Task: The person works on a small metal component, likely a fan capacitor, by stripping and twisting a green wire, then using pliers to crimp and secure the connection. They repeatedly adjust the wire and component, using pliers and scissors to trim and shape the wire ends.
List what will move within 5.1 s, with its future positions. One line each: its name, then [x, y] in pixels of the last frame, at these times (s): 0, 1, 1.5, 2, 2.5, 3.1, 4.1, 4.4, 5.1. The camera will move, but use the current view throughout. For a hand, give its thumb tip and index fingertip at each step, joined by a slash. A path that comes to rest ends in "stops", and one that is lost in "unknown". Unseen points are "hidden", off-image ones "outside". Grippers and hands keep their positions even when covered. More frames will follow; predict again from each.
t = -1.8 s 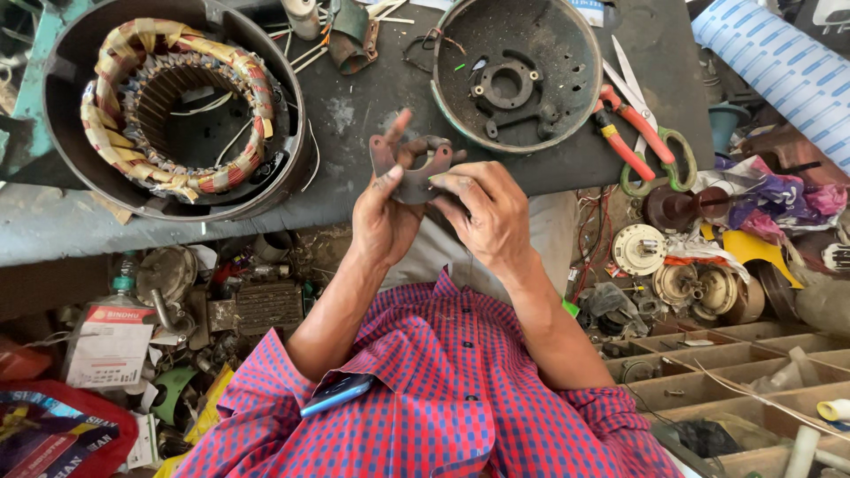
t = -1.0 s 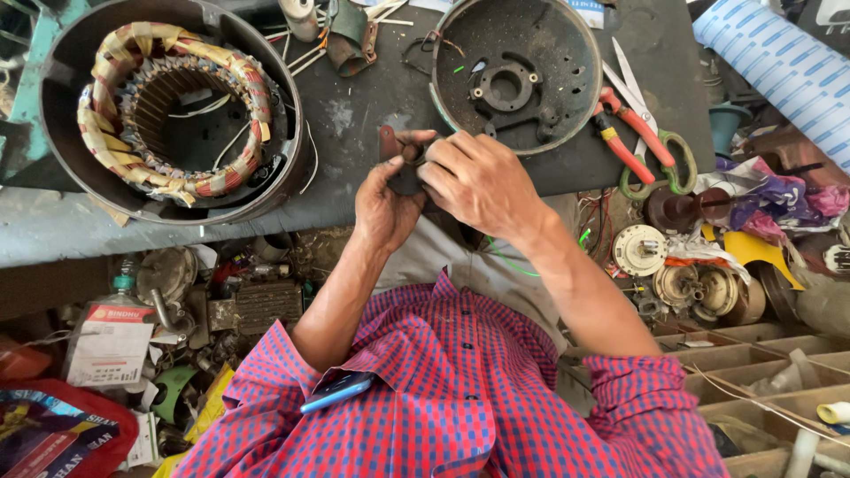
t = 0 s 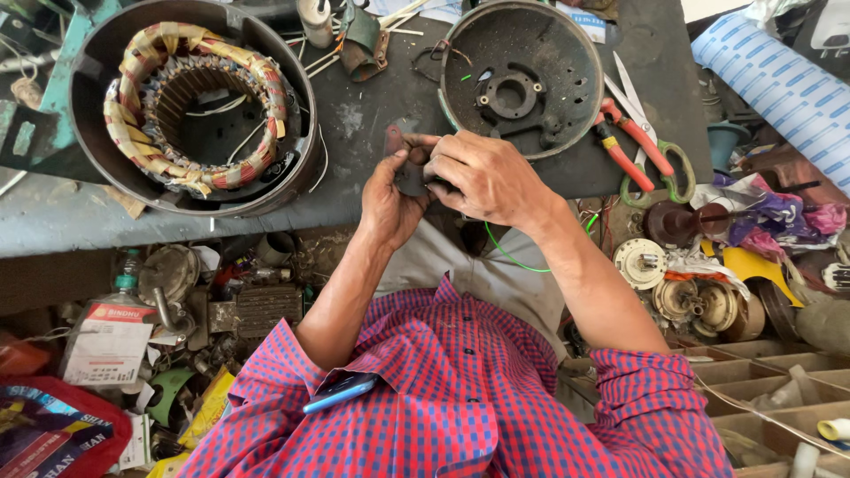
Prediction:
dark U-shaped switch plate: [410, 169] [412, 172] [413, 174] [414, 173] [423, 176] [427, 174] [431, 176] [433, 174] [461, 172]
green wire: [518, 263] [481, 275] [459, 266] [459, 265] [459, 263] [459, 265] [463, 269] [465, 272] [442, 279]
left hand: [400, 151]/[430, 140] [402, 150]/[430, 145] [404, 153]/[432, 148] [406, 150]/[432, 147] [415, 153]/[434, 147] [421, 157]/[441, 148] [426, 159]/[444, 152] [425, 156]/[445, 150] [470, 223]/[449, 170]
right hand: [434, 190]/[437, 172] [432, 200]/[433, 183] [434, 189]/[435, 178] [430, 192]/[435, 181] [441, 203]/[448, 192] [445, 197]/[444, 184] [450, 198]/[450, 189] [447, 199]/[446, 187] [485, 206]/[489, 190]

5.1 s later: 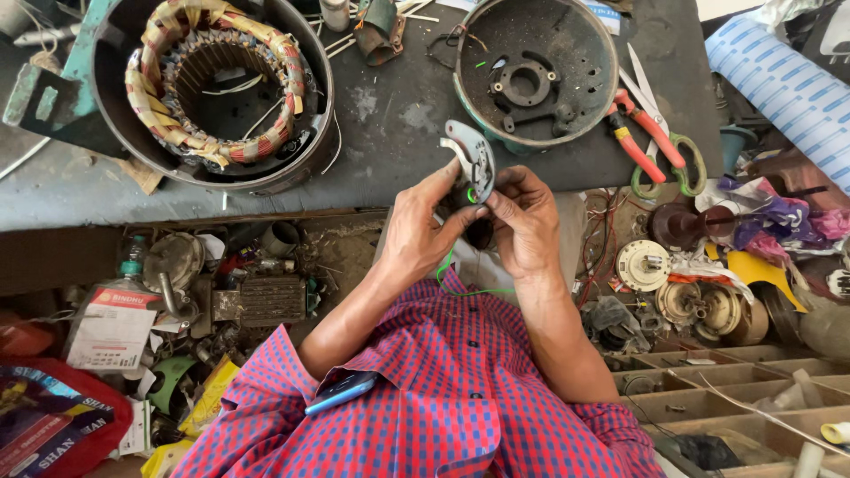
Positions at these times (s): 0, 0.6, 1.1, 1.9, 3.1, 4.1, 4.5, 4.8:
dark U-shaped switch plate: [471, 159] [454, 140] [454, 138] [415, 119] [416, 127] stops
green wire: [448, 268] [452, 241] [459, 225] [453, 172] [470, 236] [450, 246] stops
green-handled scissors: [657, 125] [657, 125] [657, 125] [657, 125] [657, 125] [678, 149] [699, 193] [533, 222]
left hand: [479, 212]/[460, 158] [455, 196]/[446, 144] [441, 185]/[440, 140] [408, 163]/[405, 115] [457, 168]/[466, 153] [446, 154]/[455, 146] [452, 151]/[460, 149] [456, 154]/[462, 152]
right hand: [493, 195]/[498, 180] [470, 188]/[479, 178] [468, 181]/[478, 173] [474, 192]/[480, 182] [653, 142]/[664, 142] [652, 212]/[696, 181] [625, 254]/[655, 215] [504, 289]/[530, 227]

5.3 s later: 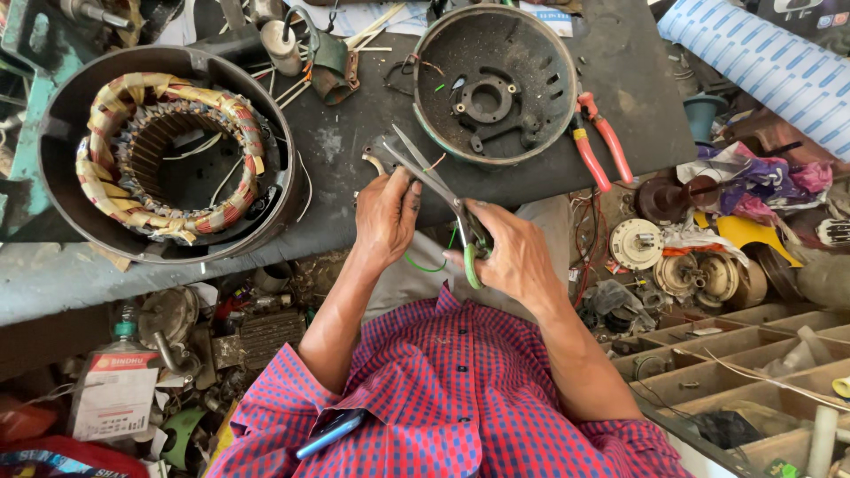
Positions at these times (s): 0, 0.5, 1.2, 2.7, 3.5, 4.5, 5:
green-handled scissors: [456, 204] [455, 195] [454, 191] [458, 211] [635, 105] [615, 103] [615, 103]
right hand: [446, 256]/[467, 200] [448, 244]/[467, 188] [464, 235]/[467, 184] [493, 256]/[449, 235] [620, 156]/[663, 99] [434, 189]/[427, 167] [437, 200]/[446, 187]

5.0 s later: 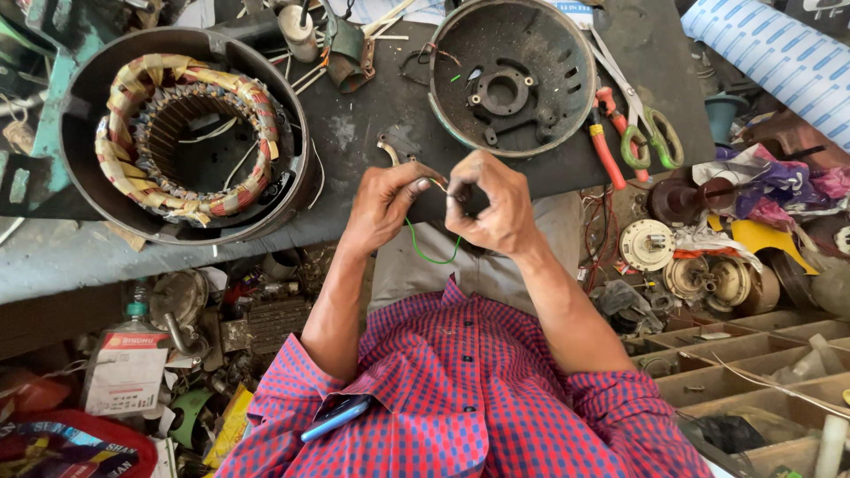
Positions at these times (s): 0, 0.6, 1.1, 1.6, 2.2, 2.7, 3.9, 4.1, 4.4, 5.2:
dark U-shaped switch plate: [393, 155] [393, 155] [393, 155] [393, 155] [393, 155] [393, 155] [393, 155] [393, 155] [396, 171] [376, 173]
green wire: [430, 260] [429, 263] [429, 263] [431, 260] [427, 260] [429, 262] [424, 264] [426, 267] [420, 266] [405, 274]
left hand: [431, 179]/[439, 178] [430, 194]/[441, 185] [445, 195]/[445, 189] [446, 197]/[456, 148] [438, 210]/[461, 148] [440, 218]/[452, 154] [431, 200]/[432, 130] [417, 206]/[407, 132] [393, 200]/[368, 130] [389, 204]/[360, 133]
right hand: [448, 196]/[458, 184] [530, 197]/[537, 197] [451, 193]/[459, 188] [456, 199]/[465, 191] [455, 203]/[460, 198] [468, 204]/[452, 208] [448, 203]/[453, 191] [441, 196]/[442, 180] [418, 182]/[419, 168] [402, 183]/[401, 166]

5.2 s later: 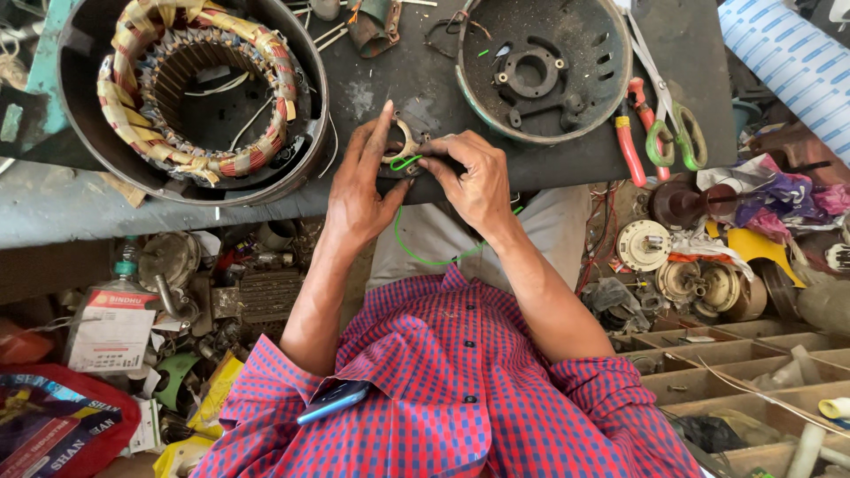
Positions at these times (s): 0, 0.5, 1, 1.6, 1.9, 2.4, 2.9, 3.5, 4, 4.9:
dark U-shaped switch plate: [404, 149] [402, 148] [402, 148] [403, 152] [398, 151] [413, 146] [416, 150] [419, 145] [421, 138] [431, 152]
green wire: [417, 258] [415, 259] [414, 257] [419, 252] [418, 249] [421, 239] [426, 228] [426, 218] [429, 213] [459, 197]
left hand: [406, 184]/[385, 104] [405, 183]/[385, 104] [405, 181]/[381, 103] [403, 181]/[384, 109] [404, 177]/[378, 107] [409, 170]/[376, 94] [412, 163]/[367, 89] [407, 150]/[342, 85] [413, 148]/[344, 82] [415, 150]/[372, 93]
right hand: [423, 163]/[423, 145] [420, 163]/[418, 147] [421, 163]/[419, 147] [416, 167]/[415, 153] [415, 168]/[414, 154] [431, 160]/[430, 145] [439, 169]/[448, 160] [418, 155]/[428, 149] [425, 158]/[430, 149] [440, 150]/[456, 144]

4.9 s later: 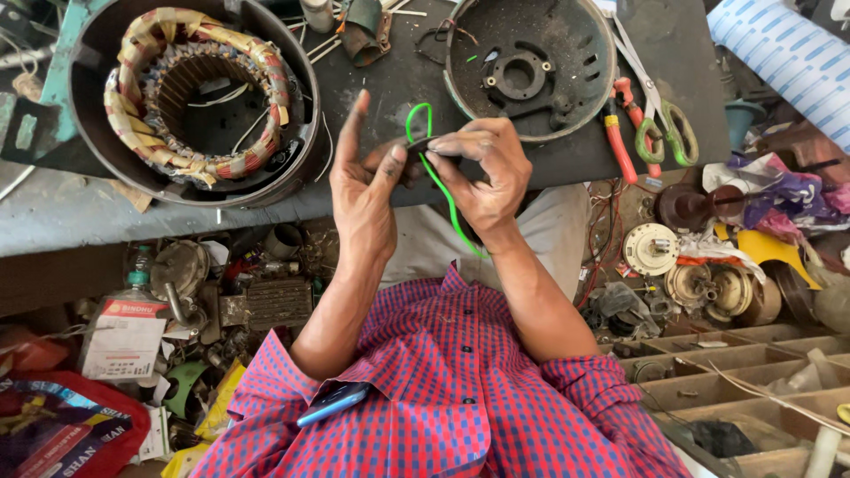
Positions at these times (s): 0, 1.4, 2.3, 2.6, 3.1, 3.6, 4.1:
dark U-shaped switch plate: [413, 150] [432, 201] [429, 198] [432, 197] [435, 204] [447, 215] [460, 229]
green wire: [448, 197] [480, 233] [475, 234] [476, 234] [468, 240] [482, 243] [490, 263]
left hand: [404, 152]/[363, 98] [437, 212]/[399, 148] [445, 214]/[399, 146] [443, 214]/[396, 148] [445, 215]/[404, 148] [457, 228]/[416, 157] [462, 238]/[415, 175]
right hand: [428, 151]/[442, 145] [462, 210]/[459, 197] [459, 213]/[458, 197] [454, 207]/[458, 178] [455, 212]/[447, 158] [473, 225]/[481, 216] [479, 236]/[492, 228]

